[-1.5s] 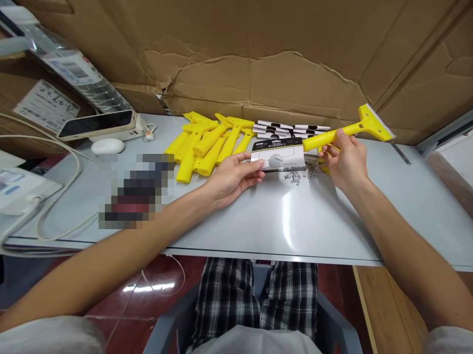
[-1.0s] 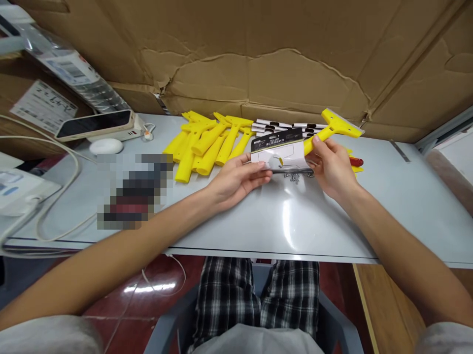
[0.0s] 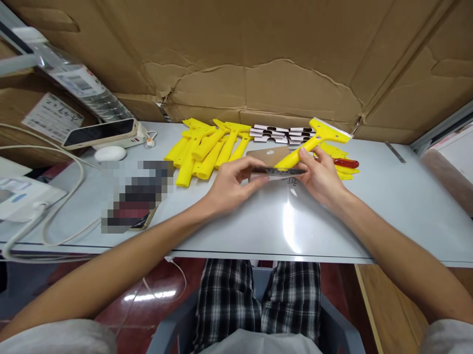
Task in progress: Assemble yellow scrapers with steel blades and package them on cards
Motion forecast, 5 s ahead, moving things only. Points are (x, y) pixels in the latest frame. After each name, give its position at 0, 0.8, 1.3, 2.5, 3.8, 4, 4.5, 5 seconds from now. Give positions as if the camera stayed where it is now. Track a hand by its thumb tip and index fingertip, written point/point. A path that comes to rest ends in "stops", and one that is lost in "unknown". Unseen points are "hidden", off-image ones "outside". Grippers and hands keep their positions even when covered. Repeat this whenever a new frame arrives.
yellow scraper with fitted blade: (303, 151) (295, 153) (285, 145) (291, 148) (270, 146) (275, 145) (274, 183) (276, 183)
black and white packaging card: (275, 167) (272, 179) (271, 171) (273, 169) (275, 169) (276, 167) (277, 167) (281, 164)
left hand: (270, 181)/(269, 170) (280, 191)/(273, 168) (278, 188)/(261, 155) (278, 185)/(276, 177) (281, 198)/(278, 182) (282, 201)/(275, 175) (286, 193)/(279, 185) (284, 197)/(282, 197)
right hand: (300, 146)/(300, 151) (282, 163)/(284, 158) (272, 191)/(274, 153) (277, 167)/(285, 154) (270, 181)/(286, 170) (274, 177)/(291, 165) (275, 175)/(291, 161) (278, 170)/(296, 154)

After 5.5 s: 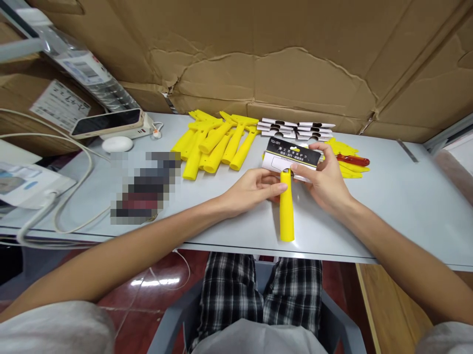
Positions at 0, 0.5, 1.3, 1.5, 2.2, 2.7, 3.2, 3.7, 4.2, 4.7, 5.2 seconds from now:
yellow scraper with fitted blade: (286, 192) (281, 193) (279, 197) (276, 202) (270, 212) (272, 217) (279, 216) (278, 198) stops
black and white packaging card: (291, 158) (297, 154) (275, 158) (276, 165) (277, 180) (274, 182) (276, 183) (276, 167) stops
left hand: (293, 189)/(291, 181) (293, 187)/(289, 184) (263, 150)/(257, 153) (266, 157)/(262, 158) (263, 172)/(262, 163) (267, 227)/(267, 227) (267, 196)/(272, 186) (263, 183)/(261, 171) (260, 213)/(255, 188) stops
right hand: (288, 166)/(308, 150) (297, 157)/(313, 142) (266, 198)/(274, 172) (286, 165)/(290, 155) (287, 176)/(288, 168) (295, 225)/(294, 222) (275, 231)/(276, 209) (285, 203)/(284, 190) (292, 217)/(296, 191) (292, 217)/(296, 192) (281, 191)/(287, 183)

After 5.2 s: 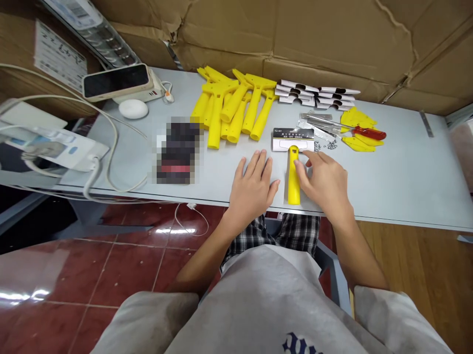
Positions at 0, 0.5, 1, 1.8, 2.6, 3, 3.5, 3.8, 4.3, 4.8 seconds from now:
yellow scraper with fitted blade: (293, 169) (302, 173) (370, 203) (404, 143) (405, 136) stops
black and white packaging card: (293, 141) (298, 140) (371, 172) (402, 119) (407, 118) stops
yellow scraper handle: (235, 100) (235, 100) (235, 100) (235, 100) (238, 94) (240, 92) (232, 73) (242, 27) (313, 150) (305, 161)
right hand: (298, 162)/(302, 154) (298, 163)/(299, 145) (364, 193)/(368, 177) (394, 134)/(403, 125) (355, 107)/(356, 112) (347, 120)/(348, 130) (348, 120)/(347, 130) (353, 117)/(354, 127) (326, 133)/(317, 129) (358, 123)/(353, 121)

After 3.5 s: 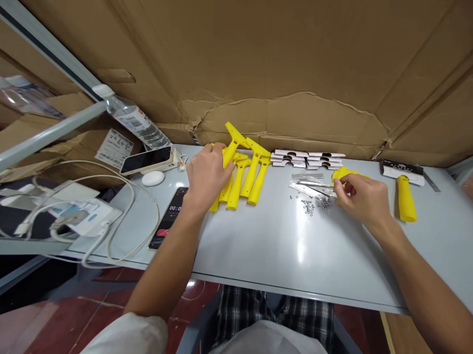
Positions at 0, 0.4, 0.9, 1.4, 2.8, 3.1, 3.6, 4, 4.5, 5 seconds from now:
yellow scraper handle: (229, 153) (232, 133) (299, 221) (293, 232) (293, 232) (294, 233) (294, 235) (291, 234) (287, 232) (278, 242)
steel blade: (307, 191) (307, 191) (307, 191) (307, 191) (307, 191) (309, 191) (316, 184) (310, 189) (300, 195) (291, 199)
left hand: (229, 161)/(225, 149) (235, 152)/(228, 134) (313, 224)/(302, 215) (304, 214)/(301, 204) (305, 215)/(303, 206) (306, 216)/(302, 207) (307, 217)/(304, 208) (303, 216)/(300, 204) (303, 213)/(296, 194) (298, 207)/(292, 202)
right hand: (338, 181)/(341, 186) (342, 178)/(347, 184) (314, 199)/(310, 188) (351, 181)/(346, 177) (332, 195)/(329, 190) (328, 193)/(325, 192) (336, 189)/(329, 186) (327, 193)/(326, 191) (318, 197)/(314, 189) (310, 202)/(305, 196)

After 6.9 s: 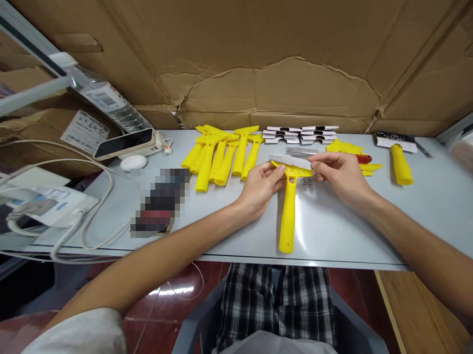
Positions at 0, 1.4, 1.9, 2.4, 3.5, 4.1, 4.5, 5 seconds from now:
yellow scraper handle: (289, 206) (285, 208) (314, 231) (307, 221) (300, 201) (301, 201) (300, 204) (297, 204)
steel blade: (291, 161) (291, 162) (323, 182) (318, 173) (293, 158) (294, 160) (291, 160) (290, 161)
left hand: (290, 165)/(288, 168) (284, 160)/(281, 162) (316, 178)/(306, 180) (311, 170)/(299, 175) (280, 157)/(280, 161) (279, 160)/(279, 163) (279, 162)/(276, 152) (277, 161)/(274, 154)
right hand: (309, 165)/(306, 162) (318, 149)/(298, 159) unknown

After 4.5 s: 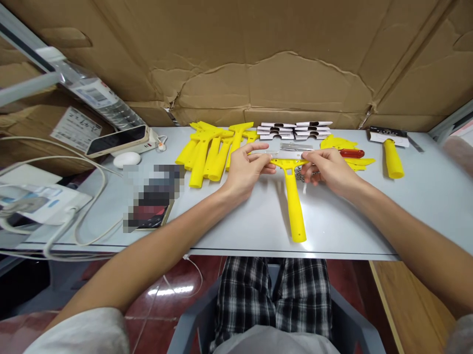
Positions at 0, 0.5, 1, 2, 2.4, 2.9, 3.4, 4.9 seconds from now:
left hand: (272, 156)/(269, 147) (270, 155)/(267, 148) (271, 156)/(265, 149) (268, 157)/(258, 146) (269, 158)/(257, 147) (272, 156)/(264, 148) (275, 161)/(274, 163) (276, 159)/(273, 162)
right hand: (296, 153)/(301, 166) (296, 156)/(301, 167) (296, 156)/(300, 169) (297, 165)/(301, 168) (298, 158)/(300, 165) (296, 162)/(300, 165) (304, 152)/(304, 157) (335, 149)/(335, 153)

